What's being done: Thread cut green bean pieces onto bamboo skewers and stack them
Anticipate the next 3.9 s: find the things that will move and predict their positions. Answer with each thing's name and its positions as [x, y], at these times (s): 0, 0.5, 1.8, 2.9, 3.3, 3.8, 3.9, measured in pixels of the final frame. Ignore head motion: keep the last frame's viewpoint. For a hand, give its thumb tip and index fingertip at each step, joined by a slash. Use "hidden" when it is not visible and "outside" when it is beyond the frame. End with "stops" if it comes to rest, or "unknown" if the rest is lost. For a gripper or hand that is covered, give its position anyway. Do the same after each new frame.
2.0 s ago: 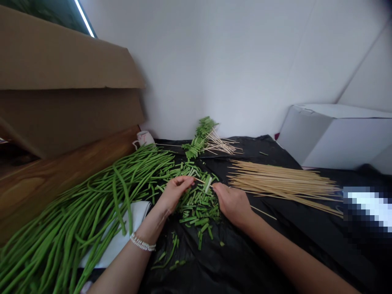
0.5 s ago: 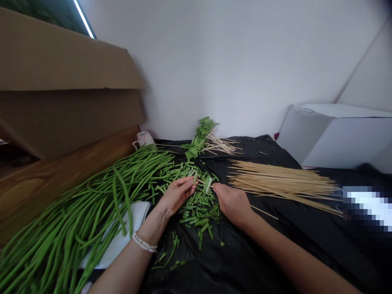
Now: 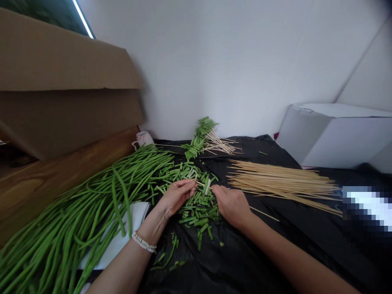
cut green bean piece: [196, 180] [204, 187] stops
cut green bean piece: hidden hidden [187, 192] [193, 180] [193, 182] [201, 185] [202, 186]
left hand: [196, 184]/[196, 181] [196, 184]/[195, 182] [190, 195]/[189, 194] [193, 182]/[194, 178] [195, 184]/[194, 180] [195, 183]/[195, 182] [195, 184]/[195, 183]

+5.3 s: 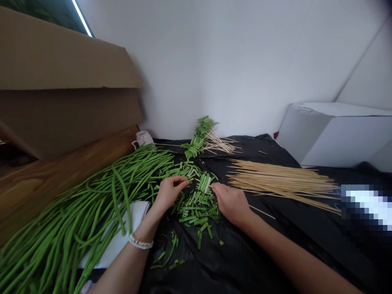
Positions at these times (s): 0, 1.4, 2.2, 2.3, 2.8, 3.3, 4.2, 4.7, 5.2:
cut green bean piece: [189, 181] [195, 181] [198, 187] [198, 187] [202, 178] [202, 179] [202, 179] [200, 180] hidden
cut green bean piece: hidden hidden hidden hidden hidden hidden [194, 192] [191, 177] [194, 178]
left hand: [191, 183]/[189, 183] [196, 182]/[196, 181] [198, 187]/[197, 185] [199, 188]/[197, 185] [196, 188]/[192, 192] [198, 200]/[196, 200] [196, 198]/[194, 193] [193, 181]/[194, 178] [195, 182]/[194, 179]
right hand: [217, 191]/[213, 190] [217, 193]/[214, 195] [216, 195]/[213, 199] [215, 195]/[213, 199] [219, 187]/[215, 188] [218, 188]/[214, 188] [217, 188]/[214, 188] [217, 190]/[213, 190] [216, 192]/[212, 191]

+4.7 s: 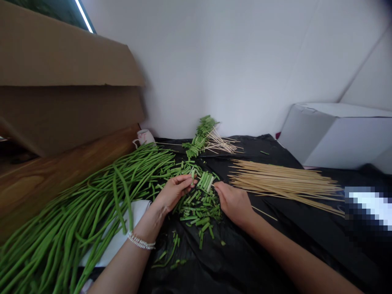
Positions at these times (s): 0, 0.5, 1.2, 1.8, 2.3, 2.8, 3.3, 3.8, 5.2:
cut green bean piece: [193, 176] [195, 178] [198, 181] [198, 182] [202, 177] [201, 177] [200, 179] hidden hidden
cut green bean piece: hidden hidden hidden hidden hidden [194, 193] [194, 175] [196, 178] [196, 185]
left hand: [195, 180]/[196, 177] [196, 182]/[196, 178] [197, 183]/[195, 179] [199, 185]/[196, 183] [199, 189]/[196, 192] [194, 196]/[193, 196] [195, 181]/[194, 178] [197, 182]/[196, 177] [197, 186]/[196, 184]

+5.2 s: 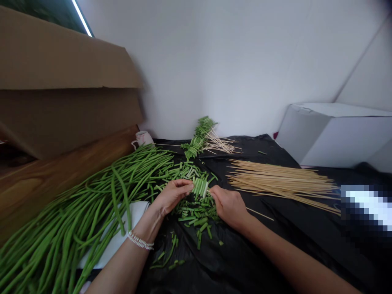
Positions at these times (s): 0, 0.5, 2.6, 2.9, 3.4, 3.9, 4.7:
bamboo skewer with bean pieces: [206, 189] [207, 187] [209, 128] stops
bamboo skewer: hidden hidden hidden hidden hidden [264, 190] [230, 184]
left hand: [195, 187]/[193, 184] [198, 187]/[196, 185] [227, 239]/[228, 234] [227, 240]/[228, 233] [227, 236]/[226, 231] [226, 231]/[226, 230] [178, 175]/[180, 173]
right hand: [213, 194]/[212, 197] [212, 191]/[210, 193] [222, 135]/[222, 136] [220, 140]/[219, 140] [240, 157]/[238, 160] [266, 193]/[262, 195] [226, 183]/[220, 180]

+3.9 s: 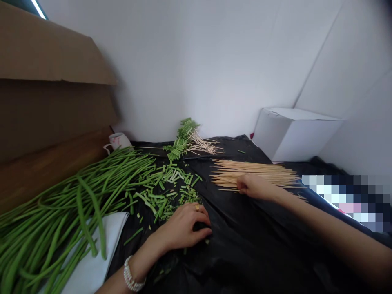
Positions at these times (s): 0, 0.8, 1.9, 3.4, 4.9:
bamboo skewer: [244, 187] [214, 185] [219, 185] [225, 182] [217, 190]
left hand: [211, 232]/[212, 230] [160, 180]/[163, 177] [148, 168]/[149, 169] [187, 171]/[186, 174] [177, 187]/[178, 187]
right hand: [246, 190]/[243, 192] [210, 184]/[204, 182] [211, 185]/[208, 186] [216, 178]/[213, 179] [207, 189]/[203, 188]

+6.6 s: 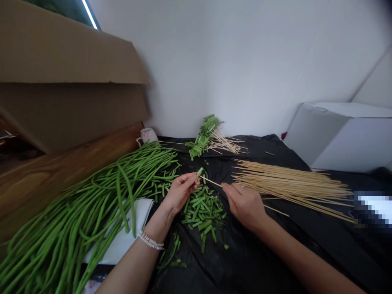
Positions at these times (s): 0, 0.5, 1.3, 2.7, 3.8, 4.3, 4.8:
cut green bean piece: [200, 173] [214, 187] [217, 183] [214, 186] [222, 183] [221, 183] [219, 184]
cut green bean piece: hidden hidden [195, 183] [201, 175] [219, 181] [217, 181] [215, 183]
cut green bean piece: hidden hidden hidden hidden [205, 189] [203, 180] [198, 172]
left hand: [198, 177]/[199, 175] [211, 190]/[211, 189] [195, 188]/[196, 188] [200, 180]/[199, 177] [205, 190]/[201, 192] [204, 184]/[203, 183] [199, 179]/[199, 174]

